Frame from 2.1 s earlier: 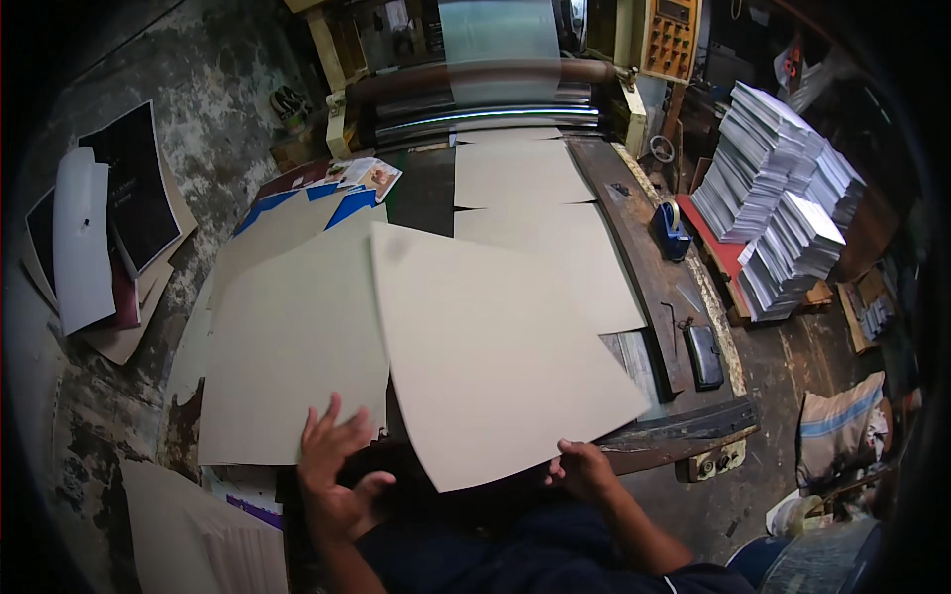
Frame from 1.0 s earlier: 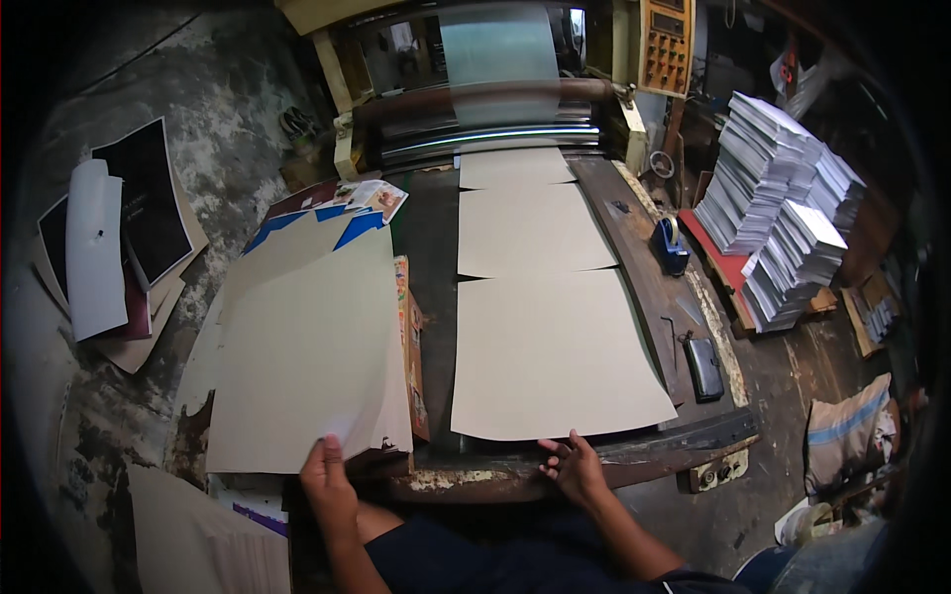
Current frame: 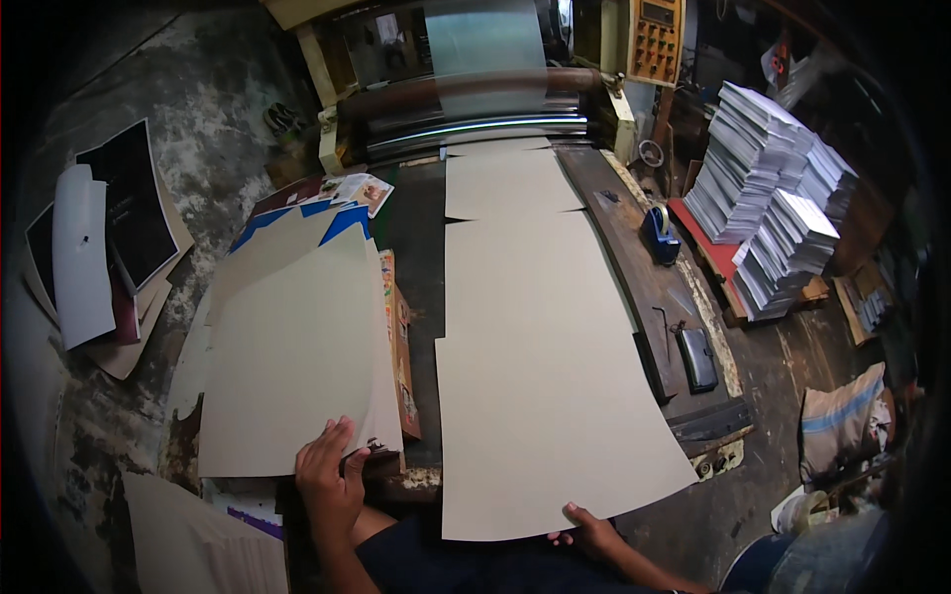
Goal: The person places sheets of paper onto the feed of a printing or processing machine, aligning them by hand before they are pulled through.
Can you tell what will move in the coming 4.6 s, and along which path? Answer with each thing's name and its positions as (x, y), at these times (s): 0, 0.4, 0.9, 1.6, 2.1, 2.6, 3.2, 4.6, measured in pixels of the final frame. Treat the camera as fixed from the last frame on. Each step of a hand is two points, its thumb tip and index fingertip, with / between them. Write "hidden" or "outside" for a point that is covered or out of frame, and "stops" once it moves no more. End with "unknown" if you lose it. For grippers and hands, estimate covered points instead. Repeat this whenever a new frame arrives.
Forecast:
beige paper sheet: (550, 431) (556, 422) (543, 368) (503, 149) stops
beige paper sheet: hidden hidden hidden (459, 364) (551, 439) (517, 524) (536, 314) (500, 149)
beige paper sheet: hidden hidden hidden (462, 362) (549, 434) (558, 418) (553, 416) (537, 339)
beige paper sheet: (290, 359) (291, 359) (285, 358) (461, 363) (549, 434) (558, 415) (553, 416) (554, 432)
left hand: (369, 449)/(348, 428) (367, 452)/(346, 431) (323, 435)/(335, 439) (417, 514)/(431, 517) (471, 502)/(467, 515) (446, 477)/(469, 484) (446, 470)/(468, 476) (440, 490)/(460, 496)
right hand: (569, 502)/(553, 516) (577, 497)/(553, 507) (580, 452)/(561, 451) (616, 420)/(563, 410) (613, 487)/(589, 482) (571, 529)/(555, 524) (574, 453)/(564, 447) (569, 508)/(555, 509)

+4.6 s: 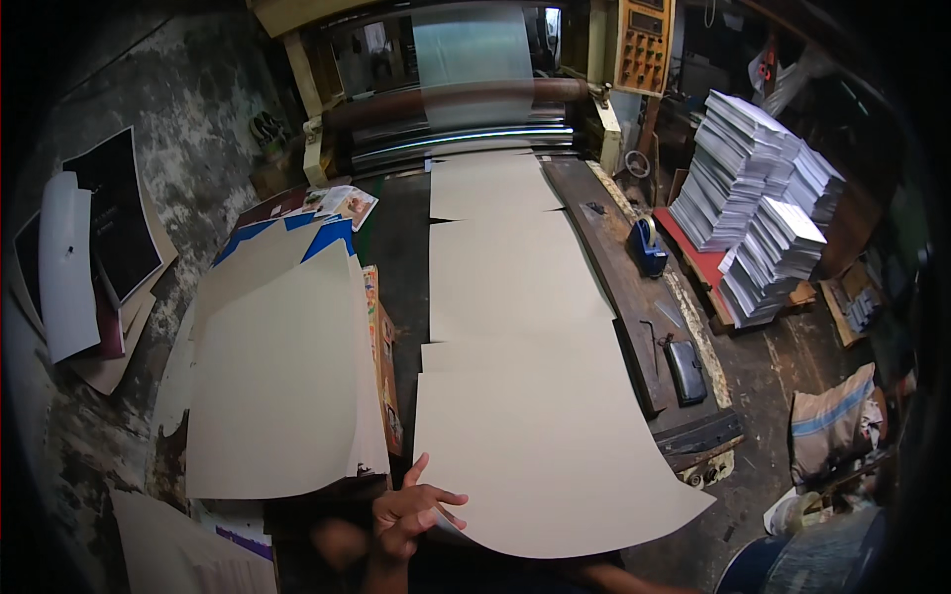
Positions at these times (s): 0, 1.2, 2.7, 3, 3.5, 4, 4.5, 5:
beige paper sheet: (523, 359) (525, 311) (476, 190) stops
beige paper sheet: (542, 457) (537, 429) (534, 392) (533, 356) (471, 181) stops
beige paper sheet: (275, 379) (275, 379) (271, 380) (270, 378) (293, 376) (487, 407) (536, 430) (527, 366)
left hand: (428, 516)/(449, 521) (435, 469)/(446, 473) (299, 455)/(308, 464) (300, 455)/(309, 462) (315, 480)/(323, 490) (372, 499)/(346, 464) (337, 476)/(326, 455) (312, 456)/(313, 445)
right hand: (559, 524)/(545, 525) (558, 498)/(536, 492) (561, 451)/(538, 463) (554, 412)/(532, 423) (545, 394)/(525, 395) (550, 472)/(537, 484) (555, 504)/(540, 511) (555, 431)/(539, 440)

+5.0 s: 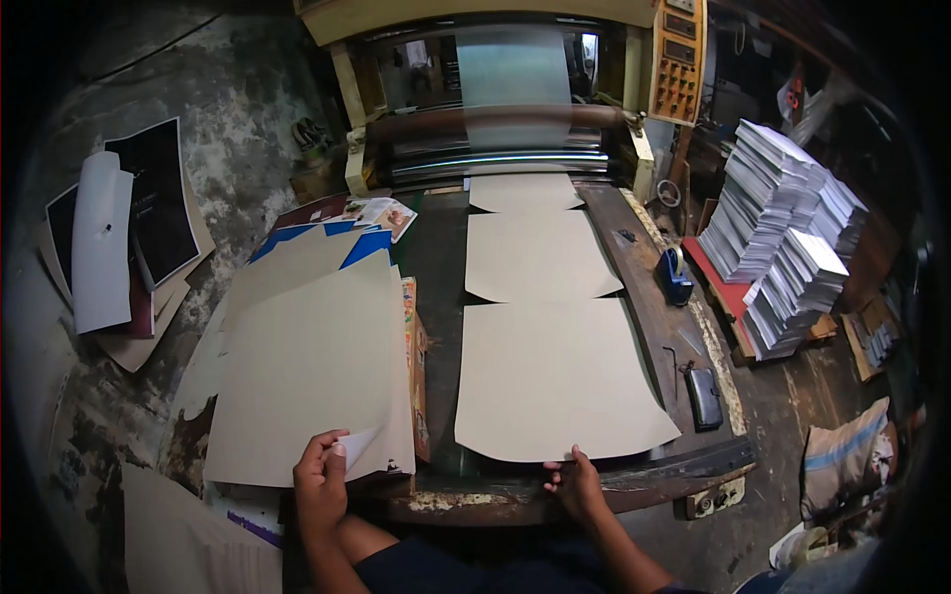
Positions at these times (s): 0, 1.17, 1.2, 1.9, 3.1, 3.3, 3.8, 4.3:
beige paper sheet: (557, 379) (538, 199) stops
beige paper sheet: (305, 374) (294, 382) (288, 378) (522, 405) (550, 312) (523, 207) stops
beige paper sheet: hidden hidden hidden (301, 383) (321, 359) (434, 348) (559, 427) (554, 371)
beige paper sheet: hidden hidden hidden hidden hidden (264, 412) (264, 412) (302, 372)
left hand: (344, 449)/(345, 440) (301, 452)/(282, 431) (285, 451)/(272, 431) (415, 504)/(377, 445) (353, 458)/(369, 460) (432, 498)/(433, 494) (385, 483)/(366, 444) (339, 440)/(351, 451)
right hand: (575, 447)/(560, 456) (571, 452)/(553, 445) (569, 451)/(552, 445) (556, 478)/(544, 488) (556, 374)/(543, 378) (554, 406)/(519, 407) (552, 508)/(545, 520) (559, 438)/(546, 446)

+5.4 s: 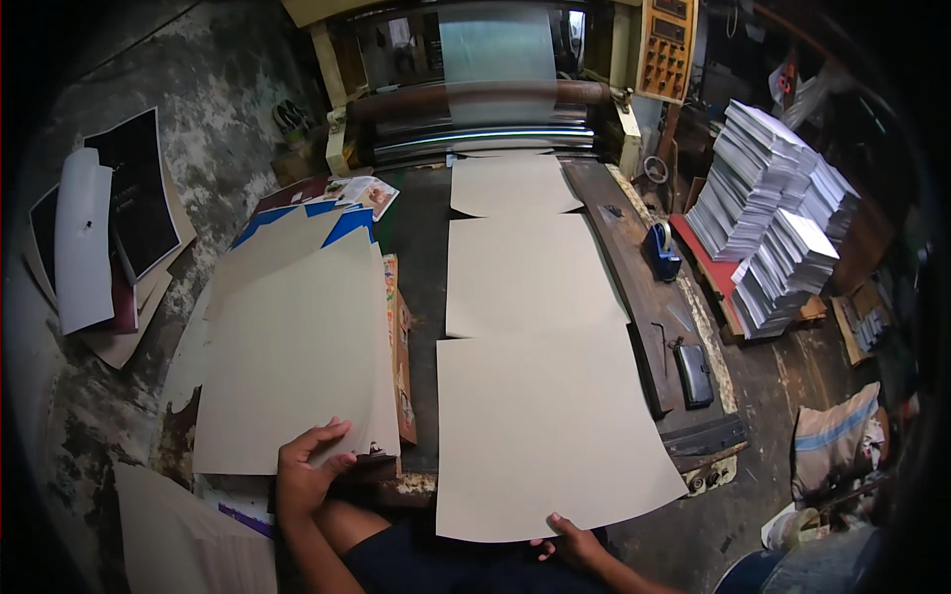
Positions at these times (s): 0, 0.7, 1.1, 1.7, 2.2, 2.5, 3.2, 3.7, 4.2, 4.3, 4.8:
beige paper sheet: (550, 438) (545, 371) (503, 179) stops
beige paper sheet: (290, 361) (273, 348) (476, 386) (545, 433) (548, 432) (544, 401) (511, 278) stops
beige paper sheet: hidden hidden (272, 365) (272, 365) (284, 358) (279, 361) (415, 355) (538, 430) (550, 436) (545, 429) (530, 383)
left hand: (355, 455)/(344, 428) (272, 428)/(295, 428) (421, 515)/(419, 511) (359, 458)/(344, 433) (328, 428)/(331, 414) (333, 431)/(331, 417) (408, 506)/(407, 499) (371, 464)/(347, 429) (355, 453)/(341, 428) (343, 444)/(336, 428) (327, 430)/(333, 447)
right hand: (551, 513)/(537, 520) (564, 454)/(543, 458) (574, 462)/(548, 455) (558, 516)/(543, 522) (563, 513)/(545, 519) (570, 476)/(545, 487) (583, 449)/(557, 429) (560, 504)/(546, 513) (566, 520)/(548, 527) (567, 506)/(548, 512) (584, 467)/(569, 464)

